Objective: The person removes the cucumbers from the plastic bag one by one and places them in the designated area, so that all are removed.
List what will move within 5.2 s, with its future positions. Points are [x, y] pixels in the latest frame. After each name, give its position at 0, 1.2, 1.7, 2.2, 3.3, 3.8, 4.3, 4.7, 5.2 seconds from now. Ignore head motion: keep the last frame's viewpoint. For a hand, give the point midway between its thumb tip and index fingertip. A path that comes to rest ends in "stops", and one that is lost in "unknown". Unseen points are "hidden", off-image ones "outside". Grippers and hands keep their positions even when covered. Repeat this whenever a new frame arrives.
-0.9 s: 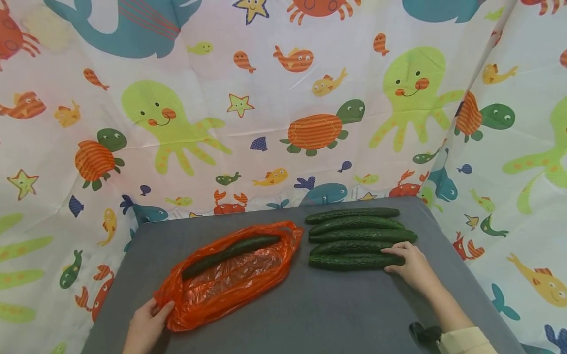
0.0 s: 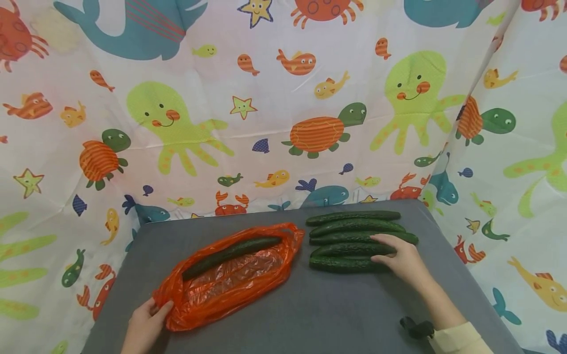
right hand: [372, 246] [331, 230] [315, 232] [291, 232] [251, 243] stops

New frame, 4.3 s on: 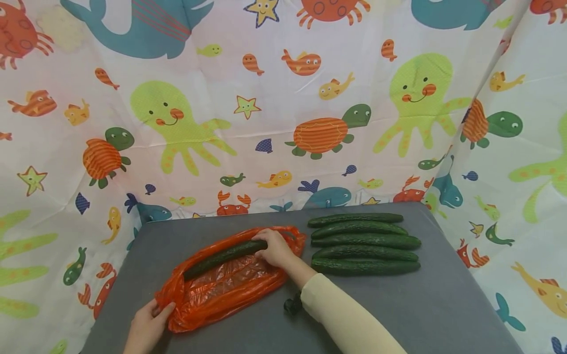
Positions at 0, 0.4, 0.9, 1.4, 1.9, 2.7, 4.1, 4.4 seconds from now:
long green cucumber: [231, 253] [232, 253] [230, 253] [229, 253] [229, 252] [236, 249] [285, 241] [304, 243]
right hand: [256, 244] [257, 243] [256, 242] [252, 242] [258, 240] [268, 237] [319, 236] [335, 240]

